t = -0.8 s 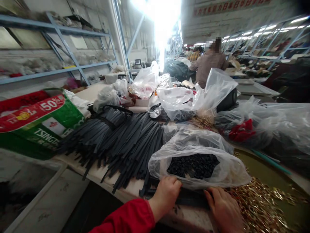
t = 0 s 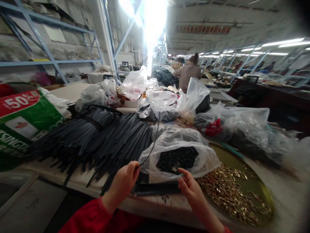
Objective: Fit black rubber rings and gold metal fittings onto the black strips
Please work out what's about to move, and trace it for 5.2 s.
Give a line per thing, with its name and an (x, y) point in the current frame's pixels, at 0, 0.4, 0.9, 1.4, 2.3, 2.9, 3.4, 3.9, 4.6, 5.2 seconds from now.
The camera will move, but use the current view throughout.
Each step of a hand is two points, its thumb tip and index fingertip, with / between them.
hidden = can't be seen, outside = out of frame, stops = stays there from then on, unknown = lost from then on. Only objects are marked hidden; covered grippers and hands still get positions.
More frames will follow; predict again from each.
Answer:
black strip: (151, 150) (167, 186) (163, 181) (166, 181) (168, 190) (172, 193) (174, 198) (178, 200) (178, 185) (169, 184)
black rubber ring: hidden hidden hidden (182, 171) (173, 190) (175, 192) (177, 198) hidden hidden hidden
gold metal fitting: hidden hidden hidden hidden hidden hidden hidden hidden (196, 182) (178, 184)
left hand: (136, 169)/(137, 168) (164, 194)/(166, 191) (168, 179)/(170, 180) (169, 182)/(171, 190) (172, 190)/(171, 200) (177, 196)/(178, 206) (181, 202)/(180, 207) (184, 199)/(184, 205) (186, 189)/(186, 189) (175, 184)/(175, 190)
right hand: (181, 179)/(179, 171) (169, 176)/(167, 178) (183, 160)/(181, 161) (184, 172)/(182, 170) (176, 189)/(175, 187) (178, 193)/(176, 192) (178, 196)/(178, 194) (216, 188)/(214, 186) (195, 182)/(196, 185) (177, 186)/(175, 182)

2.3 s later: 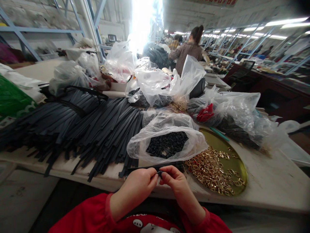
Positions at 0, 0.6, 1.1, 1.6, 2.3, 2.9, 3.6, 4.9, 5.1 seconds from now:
black strip: (155, 174) (159, 176) (160, 180) (164, 182) (165, 169) (156, 168) (159, 174) (156, 177) (158, 177)
black rubber ring: (160, 173) (161, 175) (163, 180) hidden hidden hidden hidden hidden hidden
gold metal fitting: hidden hidden hidden hidden (182, 165) (165, 168) (166, 172) (165, 170) (161, 175)
left hand: (158, 174)/(157, 182) (163, 178)/(163, 188) (167, 184)/(166, 188) (170, 181)/(169, 186) (172, 172)/(172, 172) (162, 168)/(162, 173) (157, 176)/(156, 185) (161, 178)/(161, 184) (163, 178)/(161, 183)
right hand: (162, 173)/(162, 171) (165, 177)/(163, 175) (164, 179)/(165, 177) (200, 168)/(200, 166) (182, 165)/(183, 167) (164, 170)/(162, 166) (168, 172)/(167, 169) (166, 169)/(164, 169) (164, 173)/(160, 176)

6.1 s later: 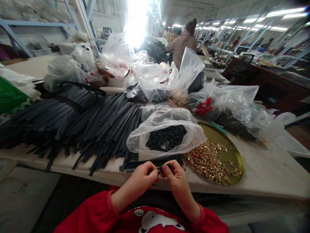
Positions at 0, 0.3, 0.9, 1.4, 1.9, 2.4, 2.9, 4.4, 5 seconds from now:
black strip: (157, 171) (156, 170) (151, 159) (151, 154) (150, 158) (151, 158) (152, 162) (152, 166) (149, 171)
gold metal fitting: (160, 170) (158, 169) hidden hidden hidden hidden hidden (155, 165) (157, 171)
black rubber ring: hidden hidden hidden (159, 151) (157, 155) (159, 154) (158, 158) (156, 166) (154, 172)
left hand: (159, 170)/(157, 176) (161, 172)/(156, 177) (155, 158)/(157, 161) (156, 152)/(156, 158) (154, 157)/(154, 163) (153, 159)/(153, 165) (155, 161)/(155, 168) (155, 169)/(160, 162) (154, 172)/(153, 172)
right hand: (163, 166)/(163, 171) (159, 171)/(162, 171) (163, 143)/(161, 142) (158, 155)/(158, 151) (159, 156)/(158, 153) (160, 156)/(161, 152) (162, 159)/(162, 155) (159, 166)/(159, 165) (156, 174)/(160, 174)

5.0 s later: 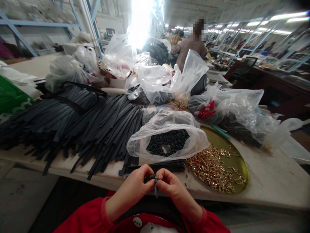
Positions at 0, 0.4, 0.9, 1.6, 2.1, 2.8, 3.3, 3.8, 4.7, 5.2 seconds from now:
black strip: (150, 179) (152, 179) (154, 184) (156, 196) (157, 193) (153, 203) (148, 206) (163, 177) (152, 167) (147, 168)
gold metal fitting: (158, 179) (163, 177) (168, 180) (168, 191) (171, 188) (177, 185) (175, 192) (177, 179) hidden hidden
black rubber ring: (155, 180) (159, 178) (158, 185) (157, 194) (159, 191) (169, 192) (163, 194) hidden hidden hidden
left hand: (155, 180)/(154, 179) (157, 182)/(156, 182) (160, 187)/(161, 185) (160, 196)/(160, 193) (163, 194)/(157, 208) (168, 192)/(165, 200) (165, 189)/(161, 200) (168, 178)/(166, 181) (128, 141)/(125, 137) (124, 137)/(122, 134)
right hand: (157, 182)/(161, 182) (162, 171)/(165, 176) (160, 180)/(162, 182) (160, 190)/(160, 195) (162, 191)/(160, 194) (172, 183)/(171, 188) (167, 189)/(165, 191) (172, 175)/(169, 173) (175, 170)/(176, 163) (165, 176)/(163, 170)

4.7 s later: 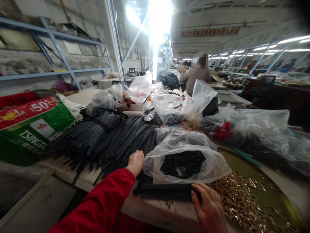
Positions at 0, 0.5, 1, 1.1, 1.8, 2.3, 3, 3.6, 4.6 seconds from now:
black strip: hidden hidden (144, 148) (148, 152) (164, 186) (162, 185) (162, 186) (162, 183) (165, 194)
black rubber ring: hidden hidden hidden hidden hidden hidden hidden (173, 185) (174, 196)
left hand: (144, 159)/(142, 155) (141, 155)/(139, 151) (145, 151)/(144, 152) (148, 156)/(146, 159) (170, 183)/(172, 185) (167, 182)/(169, 182) (165, 183)/(168, 186) (173, 186)/(172, 187) (172, 197)/(173, 202)
right hand: (193, 195)/(193, 187) (182, 200)/(180, 193) (179, 200)/(176, 195) (180, 195)/(176, 192) (184, 163)/(184, 162) (186, 163)/(186, 166) (180, 170)/(179, 169) (173, 184)/(170, 183) (175, 197)/(169, 196)

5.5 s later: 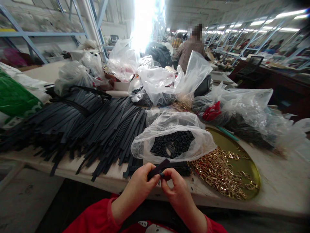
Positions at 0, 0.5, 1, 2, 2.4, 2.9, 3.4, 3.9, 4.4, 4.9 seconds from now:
black strip: (153, 173) (156, 176) (152, 175) (153, 176) (153, 178) (153, 177) (153, 175) (154, 176) (154, 177) (156, 180)
black rubber ring: (162, 175) (162, 178) (162, 179) (161, 177) (161, 180) (162, 181) (163, 176) (163, 179) (162, 180) (162, 183)
left hand: (158, 176)/(159, 176) (159, 177)/(160, 181) (164, 180)/(161, 182) (161, 177)/(160, 181) (157, 183)/(161, 183) (161, 186)/(161, 185) (164, 178)/(160, 180) (164, 182)/(160, 182) (160, 179)/(159, 182) (158, 182)/(157, 186)
right hand: (163, 179)/(161, 178) (163, 178)/(163, 177) (161, 179)/(163, 180) (163, 178)/(162, 179) (162, 181)/(162, 180) (162, 183)/(164, 184) (164, 178)/(165, 177) (165, 180)/(164, 184) (162, 180)/(162, 184) (162, 182)/(162, 188)

